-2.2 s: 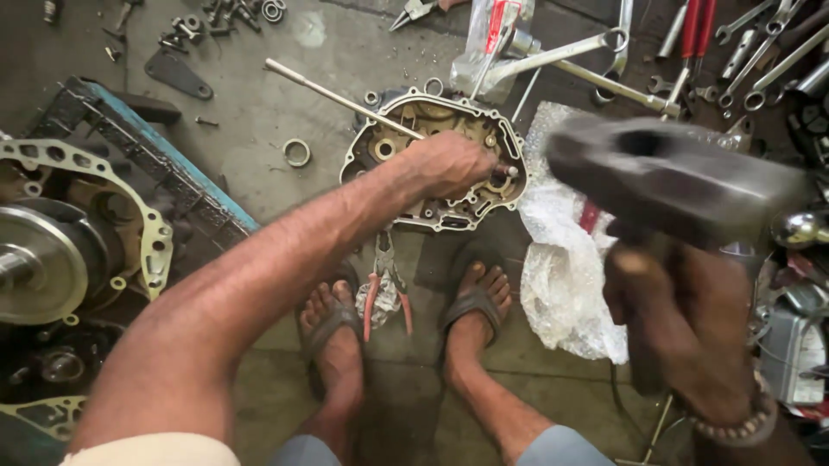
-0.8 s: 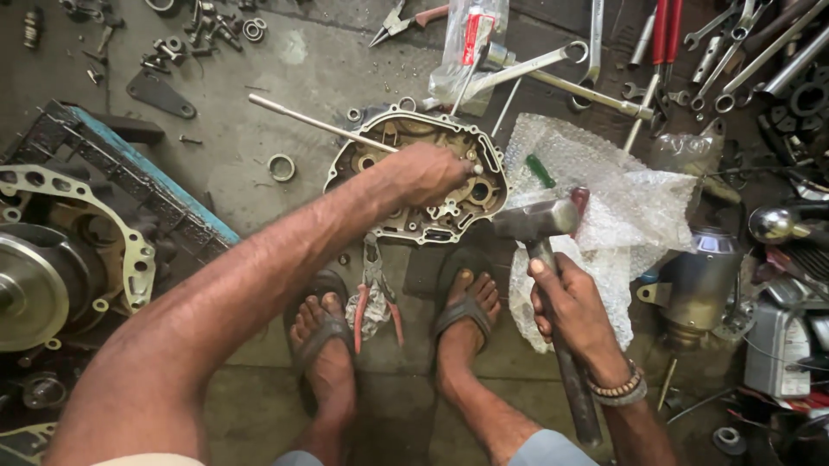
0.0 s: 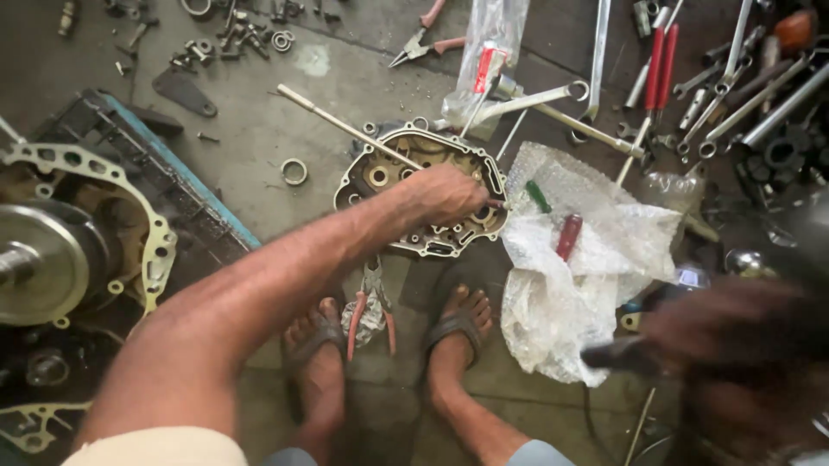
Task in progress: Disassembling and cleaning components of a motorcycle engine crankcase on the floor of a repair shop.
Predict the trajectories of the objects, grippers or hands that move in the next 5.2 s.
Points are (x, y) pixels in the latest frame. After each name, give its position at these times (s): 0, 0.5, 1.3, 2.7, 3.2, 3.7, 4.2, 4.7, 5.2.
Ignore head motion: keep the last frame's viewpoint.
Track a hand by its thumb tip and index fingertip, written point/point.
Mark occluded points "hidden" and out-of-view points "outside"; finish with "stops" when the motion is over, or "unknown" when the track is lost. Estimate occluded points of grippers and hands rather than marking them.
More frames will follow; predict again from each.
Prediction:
steel hammer with dark handle: (764, 304) (557, 246) (533, 267) (544, 251) (523, 239) (530, 272) (518, 280) (516, 278) (512, 277)
T-handle socket wrench with red handle: (382, 148) (324, 93) (365, 166) (381, 140) (342, 145) (338, 191) (350, 197) (350, 191) (361, 188)
left hand: (476, 202)/(465, 198) (460, 157)/(454, 147) (456, 197)/(453, 195) (468, 200)/(459, 195) (424, 205)/(427, 198) (435, 204)/(433, 194) (444, 210)/(447, 193) (443, 211)/(443, 197) (461, 201)/(464, 186)
right hand: (635, 285)/(614, 275) (550, 286)/(549, 295) (534, 292)/(529, 310) (539, 280)/(536, 290) (519, 269)/(529, 261) (527, 298)/(525, 313) (518, 306)/(518, 326) (515, 305)/(514, 324) (513, 303)/(512, 322)

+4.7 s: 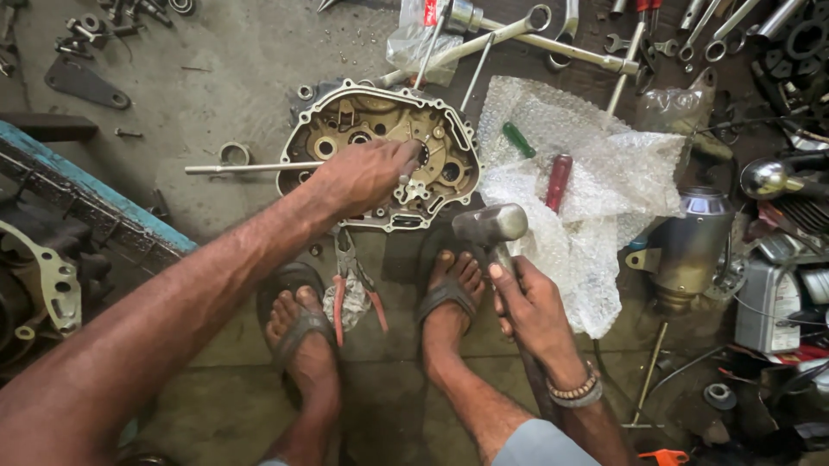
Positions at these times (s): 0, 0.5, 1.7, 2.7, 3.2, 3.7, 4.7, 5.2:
steel hammer with dark handle: (494, 238) (491, 237) (501, 240) (781, 114) (801, 287) (782, 193) (665, 272) (565, 270)
T-handle socket wrench with red handle: (295, 166) (303, 163) outside (501, 105) (539, 107) (536, 123) outside (411, 198)
left hand: (405, 173)/(403, 157) (419, 161)/(422, 142) outside/(535, 9) (519, 140)/(551, 122) (516, 136)/(563, 109) (541, 123)/(542, 117) outside/(440, 34) (458, 157)/(442, 173)
right hand: (494, 268)/(496, 287) (492, 267)/(494, 285) (502, 268)/(504, 288) (716, 196)/(667, 212) (467, 268)/(479, 241) (714, 228)/(654, 253) (606, 288)/(592, 308) (531, 290)/(538, 311)

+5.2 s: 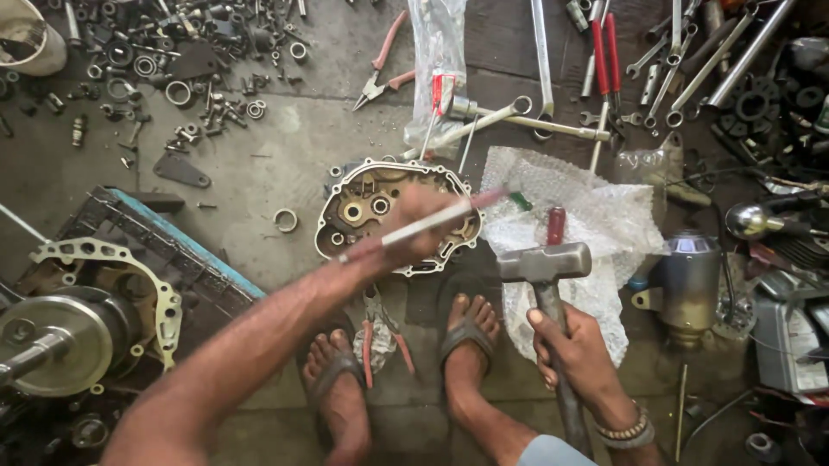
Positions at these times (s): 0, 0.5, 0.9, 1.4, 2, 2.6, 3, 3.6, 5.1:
steel hammer with dark handle: (545, 277) (595, 376) (588, 290) (548, 319) (536, 305) stops
open crankcase half: (391, 214) (391, 214) (391, 214) (391, 214) (392, 203) (390, 241) (365, 253) (374, 219) (332, 213)
T-handle socket wrench with red handle: (425, 224) (467, 270) (430, 210) (255, 145) (302, 136) (302, 136) (302, 136) hidden hidden
dirty white rag: (380, 346) (380, 346) (380, 346) (380, 346) (379, 343) (379, 340) (372, 348) (431, 296) (361, 244)
left hand: (461, 208)/(450, 222) (488, 256)/(475, 256) (465, 198)/(464, 203) (258, 55)/(240, 57) (472, 151)/(405, 100) (430, 179)/(367, 106) (337, 170)/(305, 124) (311, 145)/(335, 107) (326, 84)/(351, 103)
right hand: (536, 316)/(546, 336) (428, 324)/(433, 311) (580, 321)/(572, 333) (537, 343)/(545, 351) (459, 298)/(474, 291) (393, 354)/(382, 322) (381, 372)/(372, 359) (460, 318)/(441, 272) (394, 252)/(364, 245)

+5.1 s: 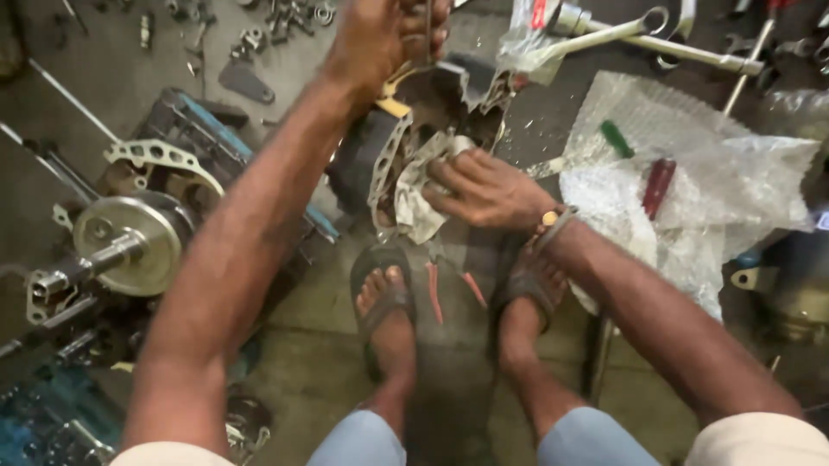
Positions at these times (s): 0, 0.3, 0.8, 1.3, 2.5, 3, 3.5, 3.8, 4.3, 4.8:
open crankcase half: (408, 142) (419, 153) (414, 150) (408, 160) (408, 157) (411, 150) (420, 150) (422, 151) (417, 165) (417, 162)
dirty white rag: (425, 188) (458, 207) (451, 170) (437, 93) (440, 127) (458, 118) (498, 144) (489, 141) (480, 185) (467, 228)
left hand: outside/(438, 11) outside/(440, 13) (437, 12)/(448, 30) (431, 2)/(444, 26) outside/(436, 7) outside/(439, 7) outside/(450, 15) outside/(451, 15) (444, 0)/(463, 10) outside/(461, 18)
right hand: (459, 203)/(427, 189) (482, 200)/(472, 182) (457, 217)/(450, 201) (431, 152)/(437, 113) (462, 178)/(459, 152) (477, 168)/(472, 150) (511, 180)/(499, 164) (479, 177)/(489, 138) (496, 192)/(489, 167) (471, 266)/(463, 241)

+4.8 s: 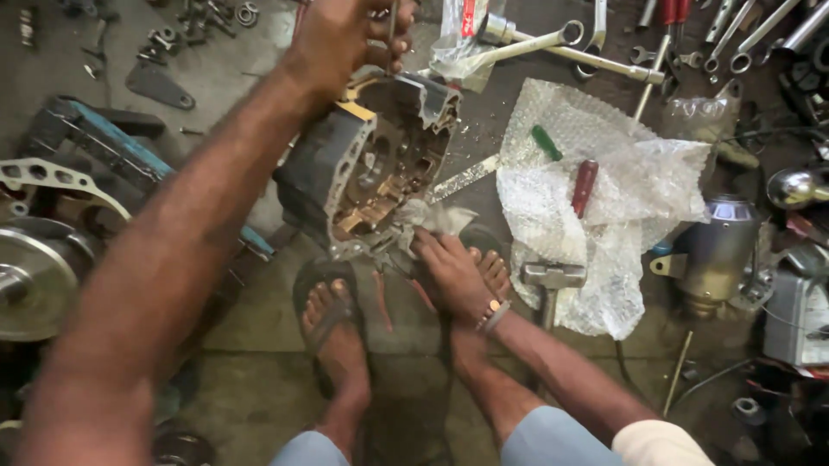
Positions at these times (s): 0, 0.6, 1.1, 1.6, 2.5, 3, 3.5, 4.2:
open crankcase half: (367, 162) (376, 167) (375, 166) (383, 166) (391, 159) (378, 157) (382, 163) (380, 166)
dirty white rag: (421, 227) (431, 228) (408, 228) (424, 226) (406, 234) (384, 206) (388, 232) (419, 219)
left hand: outside/(403, 14) (416, 1)/(423, 46) outside/(417, 40) (422, 11)/(419, 39) (418, 11)/(426, 49) outside/(416, 39) (414, 2)/(425, 45) (418, 10)/(416, 47)
right hand: (428, 264)/(418, 239) (415, 246)/(413, 233) (418, 262)/(408, 237) (439, 234)/(435, 221) (418, 268)/(415, 257) (402, 245)/(384, 233) (381, 237)/(381, 221) (424, 210)/(413, 195)

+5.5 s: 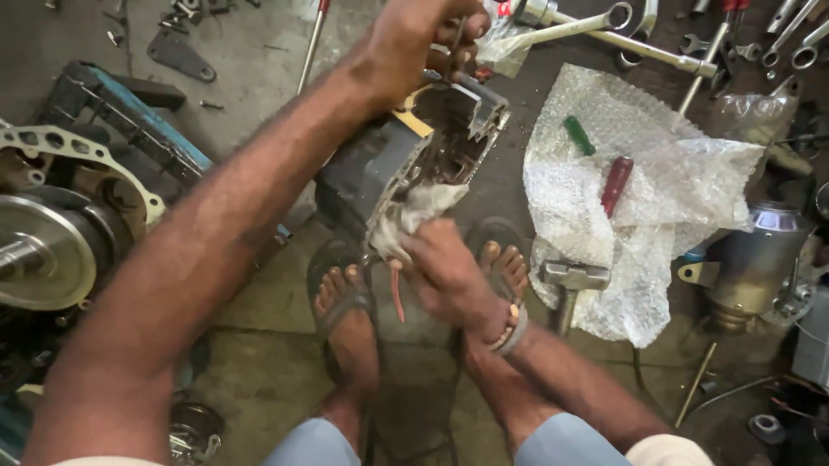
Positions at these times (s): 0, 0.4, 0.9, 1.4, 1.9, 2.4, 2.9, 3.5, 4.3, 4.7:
open crankcase half: (404, 158) (402, 162) (408, 162) (414, 170) (411, 163) (402, 154) (395, 159) (406, 175) (400, 176) (412, 179)
dirty white rag: (412, 216) (393, 244) (409, 249) (428, 247) (464, 234) (483, 224) (489, 187) (467, 226) (466, 198) (503, 156)
left hand: outside/(466, 45) outside/(459, 39) outside/(451, 36) outside/(464, 43) outside/(455, 36) outside/(418, 13) outside/(422, 18) outside/(430, 19) outside/(452, 37) (490, 24)/(517, 27)
right hand: (420, 252)/(405, 226) (403, 263)/(391, 233) (429, 278)/(413, 248) (441, 272)/(421, 237) (472, 264)/(461, 232) (488, 250)/(481, 220) (502, 204)/(496, 180) (469, 251)/(461, 232) (473, 232)/(459, 212) (490, 212)/(482, 180)

